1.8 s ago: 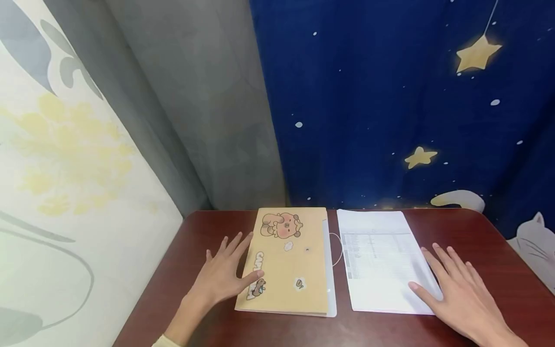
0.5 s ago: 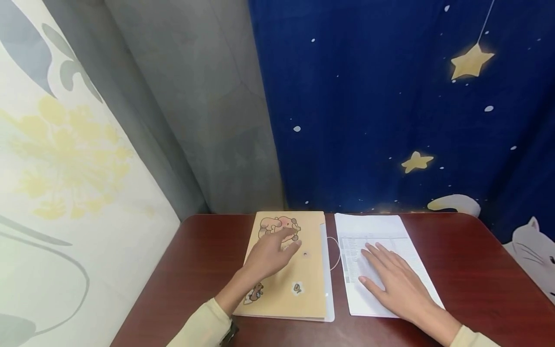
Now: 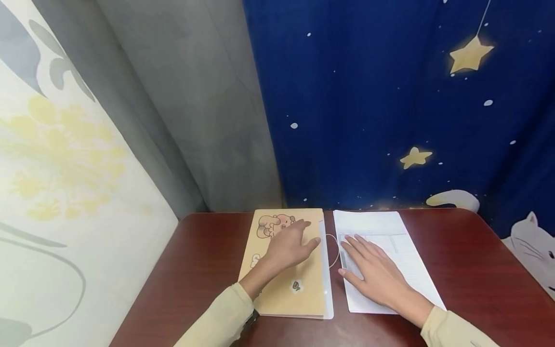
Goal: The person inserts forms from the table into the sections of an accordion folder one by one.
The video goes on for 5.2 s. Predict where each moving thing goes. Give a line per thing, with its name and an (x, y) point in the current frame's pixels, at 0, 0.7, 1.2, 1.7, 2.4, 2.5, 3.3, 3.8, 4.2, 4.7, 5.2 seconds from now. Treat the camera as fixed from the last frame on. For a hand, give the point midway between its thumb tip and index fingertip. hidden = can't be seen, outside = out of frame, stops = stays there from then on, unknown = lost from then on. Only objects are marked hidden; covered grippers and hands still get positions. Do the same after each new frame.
left hand: (309, 230) (309, 229) (308, 233) (310, 241) (300, 234) (296, 235) (285, 228) (270, 225) (260, 220) (250, 221) (257, 223)
right hand: (337, 257) (321, 246) (321, 250) (321, 253) (321, 254) (321, 254) (322, 254) (321, 254) (321, 254) (321, 253) (331, 244)

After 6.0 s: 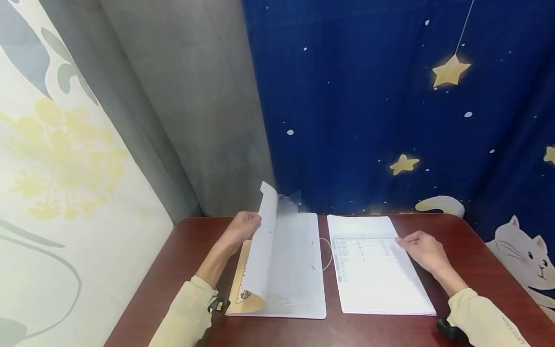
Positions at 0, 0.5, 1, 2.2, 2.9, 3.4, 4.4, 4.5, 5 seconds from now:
white printed form: (375, 262) (375, 262) (373, 261) (379, 259) (385, 252) (382, 238) (344, 233) (339, 235) (324, 239)
right hand: (400, 241) (404, 246) (402, 249) (406, 242) (413, 235) (407, 227) (374, 218) (370, 218) (356, 215)

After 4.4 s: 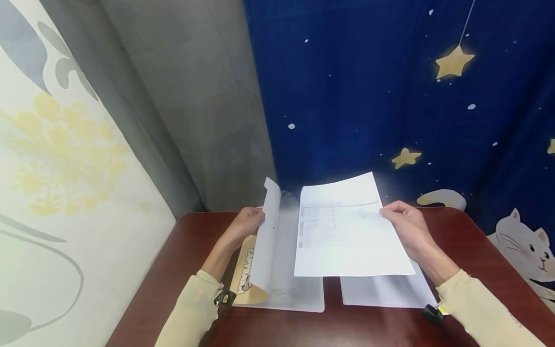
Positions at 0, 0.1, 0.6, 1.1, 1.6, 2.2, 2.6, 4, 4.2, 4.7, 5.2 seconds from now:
white printed form: (346, 227) (340, 229) (326, 234) (324, 231) (316, 229) (309, 228) (308, 228) (299, 232) stops
left hand: (261, 220) (261, 220) (260, 220) (262, 220) (264, 219) (264, 218) (264, 218) (267, 217) (267, 217) (270, 215) (271, 214)
right hand: (375, 212) (371, 212) (358, 210) (357, 205) (347, 204) (341, 203) (338, 204) (325, 211) stops

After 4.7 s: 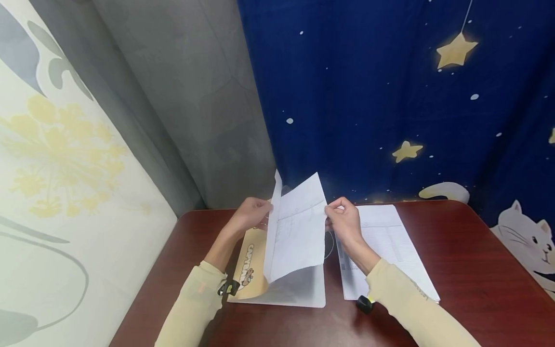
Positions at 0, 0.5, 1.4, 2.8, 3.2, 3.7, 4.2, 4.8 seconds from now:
right hand: (322, 210) (321, 210) (313, 212) (312, 216) (312, 214) (309, 216) (304, 216) (309, 217)

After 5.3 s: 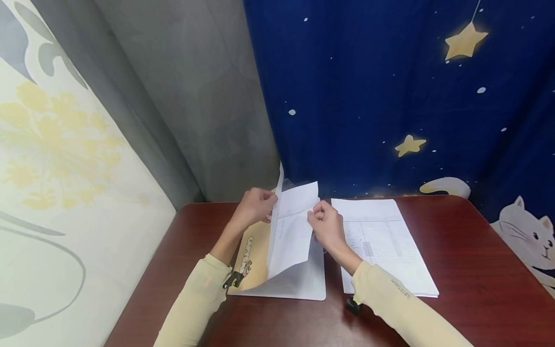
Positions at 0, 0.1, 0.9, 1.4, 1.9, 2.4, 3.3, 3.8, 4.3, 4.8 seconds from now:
right hand: (305, 214) (304, 214) (304, 213) (300, 218) (296, 219) (298, 216) (325, 213) (354, 217) (383, 214) (405, 217)

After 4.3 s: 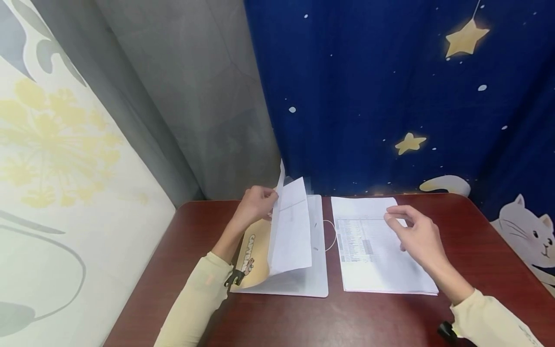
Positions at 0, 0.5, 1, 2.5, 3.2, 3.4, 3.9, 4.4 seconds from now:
white printed form: (379, 242) (379, 242) (379, 242) (382, 242) (383, 226) (385, 224) (376, 219) (364, 213)
right hand: (383, 212) (405, 216) (410, 232) (409, 235) (411, 229) (411, 225) (409, 214) (398, 204)

